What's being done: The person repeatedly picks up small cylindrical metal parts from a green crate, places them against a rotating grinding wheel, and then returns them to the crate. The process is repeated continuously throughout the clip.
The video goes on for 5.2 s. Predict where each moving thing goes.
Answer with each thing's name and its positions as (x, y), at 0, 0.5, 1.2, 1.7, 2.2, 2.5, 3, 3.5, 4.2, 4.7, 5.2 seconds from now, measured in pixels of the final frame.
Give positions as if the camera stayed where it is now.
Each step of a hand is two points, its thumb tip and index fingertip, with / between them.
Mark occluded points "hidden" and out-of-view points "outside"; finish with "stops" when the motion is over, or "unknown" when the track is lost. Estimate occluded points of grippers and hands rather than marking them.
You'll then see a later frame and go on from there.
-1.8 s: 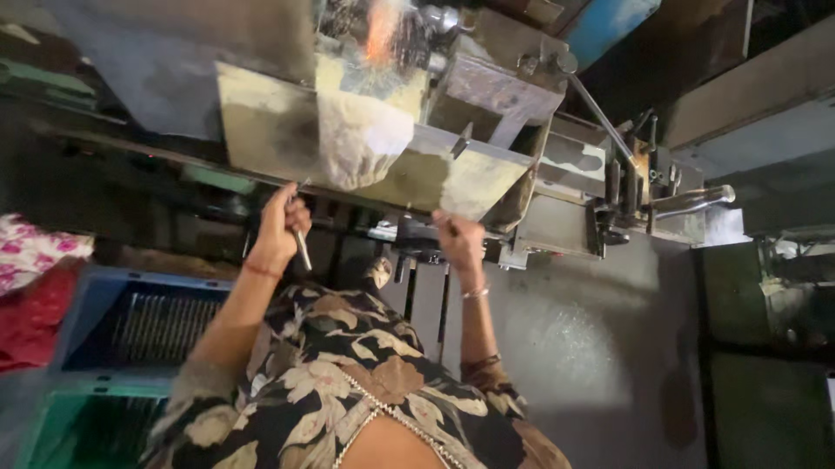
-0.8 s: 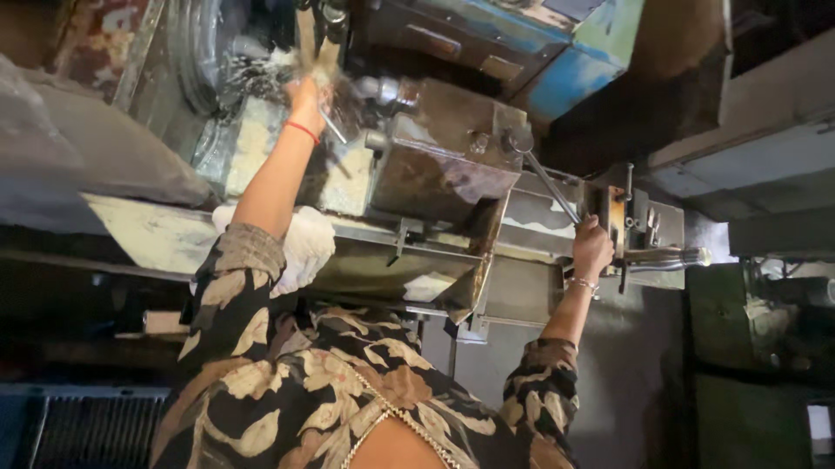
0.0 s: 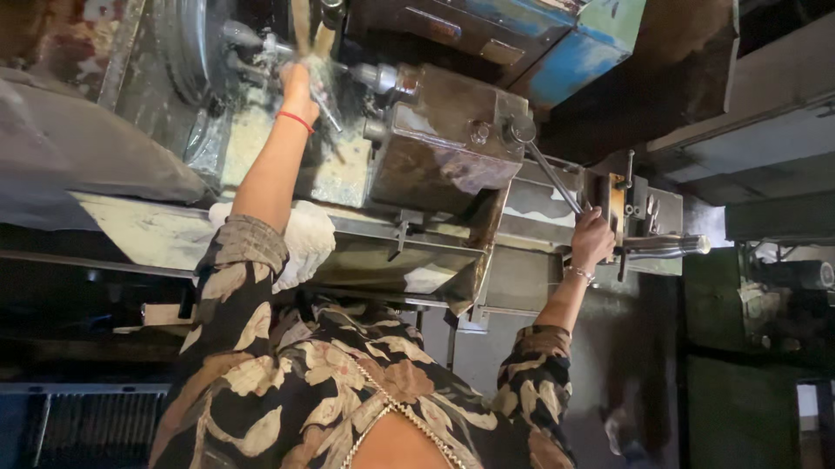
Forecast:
steel rod: (325, 109) (332, 104) (330, 67) (309, 54) (314, 54) (315, 61) (315, 61) hidden hidden hidden hidden
steel rod: (313, 61) (320, 72) (324, 65) (299, 57) (295, 70) (282, 91) (218, 242) (170, 333) (166, 362) (186, 366) (161, 347)
metal ring clamp with screw: hidden hidden (298, 44) (273, 37) (274, 39) (274, 52) (274, 52) hidden hidden hidden hidden
metal ring clamp with screw: (271, 47) (286, 52) (287, 43) (254, 44) (252, 49) (229, 65) (209, 257) (131, 358) (99, 425) (121, 429) (76, 417)
long steel tailstock lever: (555, 179) (557, 184) (561, 180) (565, 182) (576, 202) stops
left hand: (312, 37)/(313, 41) (321, 43)/(312, 40) (341, 40)/(310, 21) (306, 23)/(260, 9) (282, 5)/(256, 6) (278, 62)/(266, 87) (235, 248)/(233, 263) (100, 338)/(114, 331) (70, 406)/(60, 403) (97, 405)/(85, 400) (63, 394)/(72, 390)
right hand: (598, 197)/(589, 216) (599, 204)/(593, 221) (613, 199)/(604, 217) (608, 208)/(601, 220) (599, 278)/(577, 283) (470, 331)/(461, 339) (450, 244)/(459, 241) (364, 222)/(368, 227) (161, 407)/(171, 394) (181, 393)/(198, 388) (370, 265)/(365, 270)

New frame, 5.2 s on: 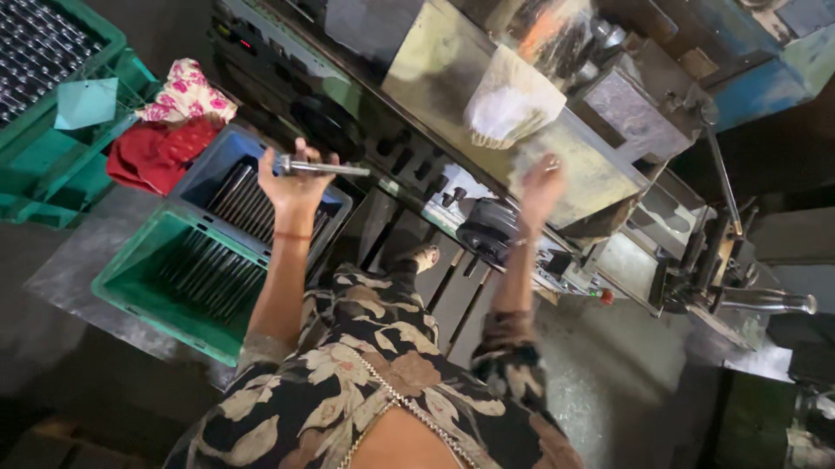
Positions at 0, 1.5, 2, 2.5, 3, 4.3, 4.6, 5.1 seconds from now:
steel rod: (326, 168) (439, 227) (423, 213) (339, 205) (261, 197) hidden hidden hidden
steel rod: hidden hidden hidden hidden hidden (572, 244) (617, 252) (625, 247)
metal ring clamp with screw: (284, 164) (450, 229) (445, 202) (498, 227) (469, 244) (578, 242) (625, 251) (618, 243)
left hand: (289, 140)/(292, 143) (477, 225)/(462, 224) (448, 216)/(443, 236) (286, 221)/(274, 223) (248, 291)/(239, 300) (568, 253)/(578, 226) (626, 258)/(626, 243) (645, 259)/(635, 250)
right hand: (551, 150)/(536, 159) (488, 226)/(473, 228) (471, 208)/(469, 203) (517, 248)/(514, 245) (489, 265)/(487, 261) (605, 266)/(599, 259) (653, 279)/(648, 271) (640, 271)/(625, 280)

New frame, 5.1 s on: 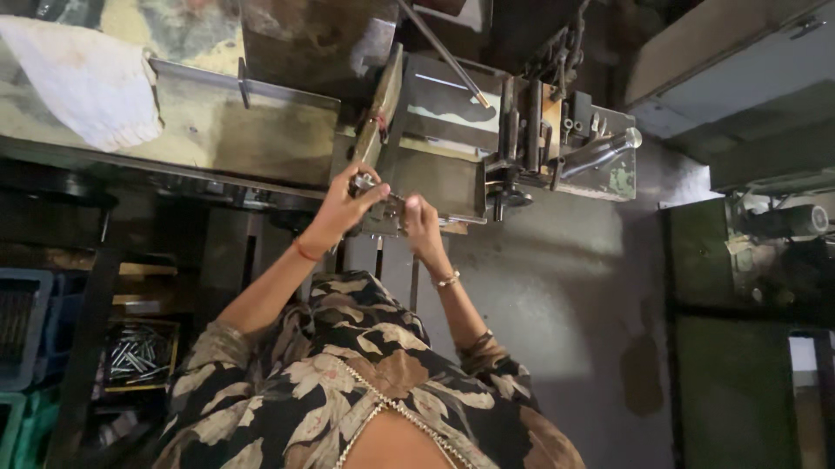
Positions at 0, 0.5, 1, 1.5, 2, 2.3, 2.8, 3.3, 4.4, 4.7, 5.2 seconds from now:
steel rod: (361, 186) (369, 222) (363, 223) (357, 236) (347, 247) (327, 267) (210, 276) (136, 152) outside outside outside
metal ring clamp with screw: (364, 182) (371, 219) (372, 210) (368, 203) (360, 214) (345, 219) (177, 250) (131, 85) outside outside outside
long steel tailstock lever: (445, 53) (445, 53) (445, 53) (445, 53) (445, 53) (445, 53) (445, 53) (445, 53) (453, 69) stops
left hand: (387, 189)/(378, 183) (397, 225)/(384, 219) (393, 216)/(386, 215) (389, 206)/(383, 207) (381, 210)/(373, 213) (334, 208)/(327, 218) (160, 231)/(172, 260) (144, 84)/(143, 85) outside outside outside
right hand: (410, 197)/(406, 213) (401, 236)/(411, 225) (396, 234)/(404, 221) (403, 250)/(401, 252) (389, 252)/(405, 255) (378, 242)/(394, 248) (373, 224)/(379, 240) (382, 140)/(388, 172) (501, 95)/(501, 113) (503, 90)/(504, 98) (498, 95)/(498, 114)

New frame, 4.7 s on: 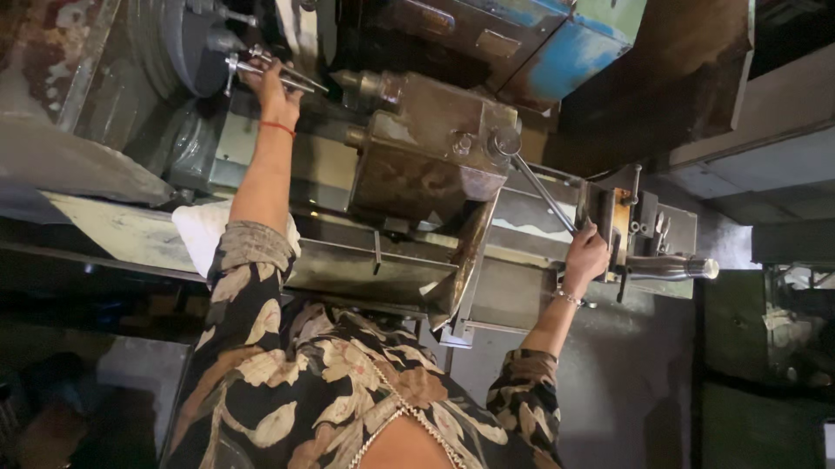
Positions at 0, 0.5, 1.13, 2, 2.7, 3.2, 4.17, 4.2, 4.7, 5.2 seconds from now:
steel rod: (274, 78) (277, 75) (275, 75) (370, 252) (444, 315) (466, 359) (443, 353) (443, 352) (430, 361) (390, 362)
metal ring clamp with screw: (234, 64) (233, 68) (233, 69) (372, 252) (446, 319) (471, 365) (446, 358) (446, 357) (433, 365) (391, 357)
left hand: (279, 40)/(253, 35) (278, 36)/(251, 29) (274, 33)/(254, 32) (385, 261)/(368, 245) (465, 298)/(445, 312) (485, 343)/(454, 348) (458, 323)/(445, 340) (457, 323)/(445, 341) (445, 328)/(433, 345) (405, 337)/(399, 349)
right hand: (593, 221)/(590, 222) (588, 224)/(582, 236) (575, 240)/(581, 237) (467, 335)/(461, 328) (482, 309)/(475, 321) (483, 328)/(476, 337) (464, 341)/(463, 333) (464, 341)/(462, 333) (454, 343)/(451, 337) (417, 336)/(412, 329)

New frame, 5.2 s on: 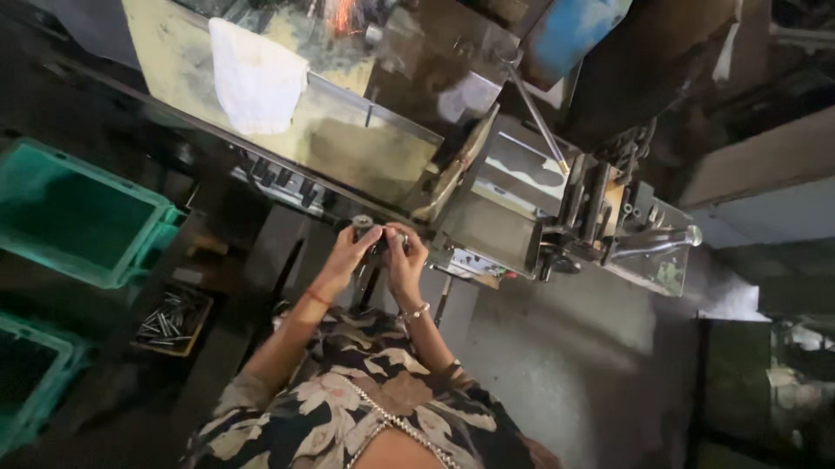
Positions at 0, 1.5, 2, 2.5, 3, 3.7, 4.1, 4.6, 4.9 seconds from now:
steel rod: (361, 234) hidden hidden (111, 247) (111, 247) (111, 247) hidden hidden hidden
steel rod: hidden hidden hidden hidden hidden (51, 313) (195, 216) (239, 215) (276, 236)
metal ring clamp with screw: (363, 224) (326, 221) (302, 211) (205, 221) (189, 235) (162, 235) (198, 204) (247, 213) (292, 238)
green plastic crate: (81, 212) (40, 214) (31, 232) (40, 246) stops
left hand: (381, 224)/(373, 237) (134, 265)/(126, 270) (108, 286)/(105, 283) (20, 350)/(16, 354) (82, 357)/(82, 365) (22, 336)/(54, 325) (201, 218)/(198, 227) (253, 222)/(251, 199) (283, 250)/(287, 228)
right hand: (394, 229)/(390, 225) (348, 227)/(347, 225) (323, 213)/(323, 212) (227, 223)/(226, 221) (207, 237)/(211, 234) (182, 243)/(189, 237) (226, 226)/(228, 218) (293, 236)/(284, 231) (334, 234)/(320, 253)

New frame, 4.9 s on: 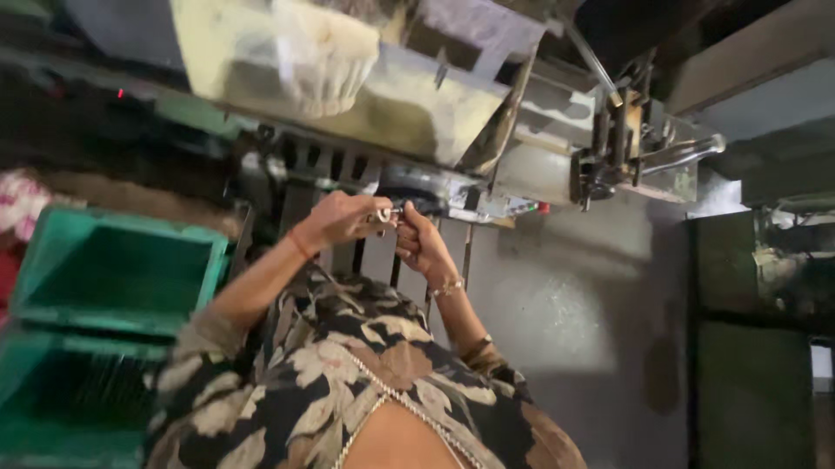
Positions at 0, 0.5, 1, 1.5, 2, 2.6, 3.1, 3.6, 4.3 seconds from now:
steel rod: (378, 216) (397, 172) (391, 160) (349, 142) (358, 109) outside outside outside outside
metal ring clamp with screw: (384, 215) (399, 171) (395, 159) (352, 138) (361, 107) hidden hidden outside outside
long steel tailstock lever: (592, 60) (592, 60) (592, 60) (592, 60) (592, 60) (575, 59) (574, 76) (578, 72) (577, 85)
left hand: (386, 228)/(390, 206) (424, 177)/(413, 169) (419, 168)/(409, 158) (373, 150)/(365, 146) (388, 116)/(380, 106) outside outside outside outside
right hand: (413, 204)/(407, 224) (429, 193)/(430, 187) (427, 187)/(421, 175) (378, 183)/(411, 189) (388, 159)/(423, 162) (610, 71)/(614, 93) (616, 92)/(610, 113) (627, 82)/(616, 102) (613, 106)/(604, 126)

